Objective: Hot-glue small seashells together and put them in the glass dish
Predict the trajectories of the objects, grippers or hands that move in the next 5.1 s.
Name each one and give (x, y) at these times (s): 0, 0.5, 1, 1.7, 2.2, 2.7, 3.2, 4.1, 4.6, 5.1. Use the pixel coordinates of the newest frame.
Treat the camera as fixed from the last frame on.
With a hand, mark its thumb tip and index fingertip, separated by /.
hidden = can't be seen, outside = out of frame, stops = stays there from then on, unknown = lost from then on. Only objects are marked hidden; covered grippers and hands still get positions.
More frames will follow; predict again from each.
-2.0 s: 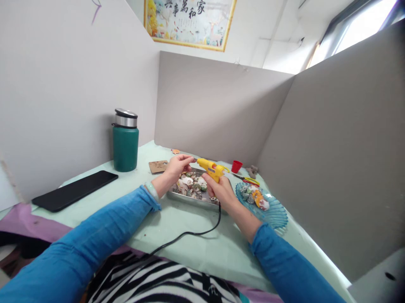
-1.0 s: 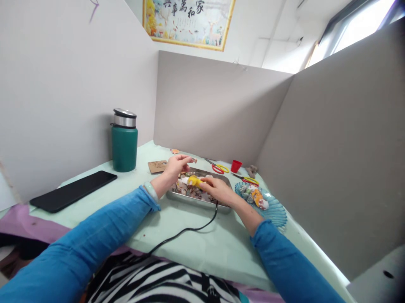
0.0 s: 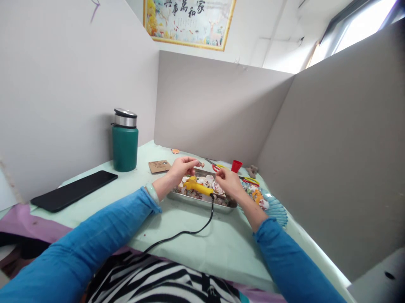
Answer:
left hand: (199, 162)/(199, 165) (203, 165)/(202, 166) (204, 166)/(202, 167) (206, 167)/(205, 170) (206, 168)/(205, 170) (205, 167)/(205, 169) (203, 165)/(204, 166) (206, 168)/(206, 164) (206, 169)/(206, 167) (204, 165)/(202, 165)
right hand: (218, 179)/(216, 178) (213, 168)/(213, 171) (212, 168)/(211, 168) (211, 169)/(209, 171) (210, 170)/(210, 171) (210, 170)/(209, 170) (214, 168)/(211, 170) (215, 169)/(212, 171) stops

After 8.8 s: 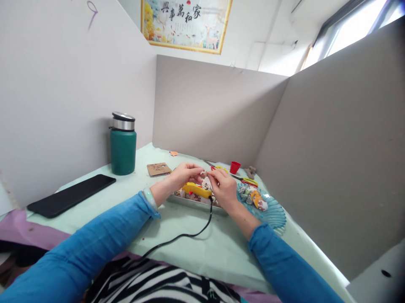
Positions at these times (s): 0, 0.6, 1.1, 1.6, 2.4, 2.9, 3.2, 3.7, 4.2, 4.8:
small seashell: hidden hidden hidden hidden hidden hidden hidden (203, 187) (207, 180) (212, 170)
right hand: (211, 176)/(206, 176) (211, 175)/(206, 176) (212, 175)/(208, 176) (210, 175)/(207, 176) (198, 194)/(195, 197) (207, 194)/(206, 193) (204, 194)/(201, 193) (204, 189)/(203, 190) (207, 180)/(206, 178) (213, 170)/(214, 173)

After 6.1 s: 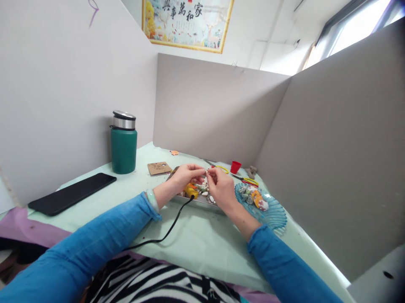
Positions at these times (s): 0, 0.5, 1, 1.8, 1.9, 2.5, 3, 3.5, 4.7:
yellow hot glue gun: (190, 189) (190, 189) (190, 189) (190, 189) (190, 189) (190, 189) (190, 189) (190, 189) (222, 156)
small seashell cluster: (206, 172) (206, 172) (206, 173) (206, 175) (206, 174) (206, 172) (207, 171) (202, 166) (187, 153)
left hand: (206, 172)/(204, 172) (207, 171)/(204, 170) (206, 173)/(204, 171) (204, 174)/(205, 172) (204, 174)/(205, 172) (206, 173)/(203, 171) (207, 174)/(205, 171) (201, 167)/(200, 167) (187, 156)/(185, 155)
right hand: (209, 175)/(208, 175) (208, 176)/(206, 176) (208, 177)/(205, 177) (211, 173)/(207, 173) (213, 172)/(209, 171) (209, 175)/(208, 177) (210, 175)/(209, 177) (209, 188)/(210, 190) (223, 165)/(221, 160)

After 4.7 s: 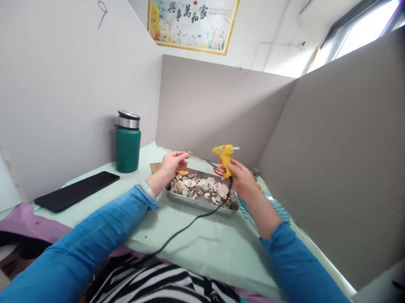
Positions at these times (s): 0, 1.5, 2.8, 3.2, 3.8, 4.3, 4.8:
yellow hot glue gun: (225, 156) (217, 172) (219, 172) (220, 172) hidden hidden (220, 173)
small seashell cluster: (189, 153) (197, 163) stops
left hand: (190, 155)/(187, 155) (197, 164)/(196, 163) stops
right hand: (226, 165)/(224, 160) (210, 178)/(209, 186) (210, 178)/(212, 188) (209, 178)/(212, 188) unknown

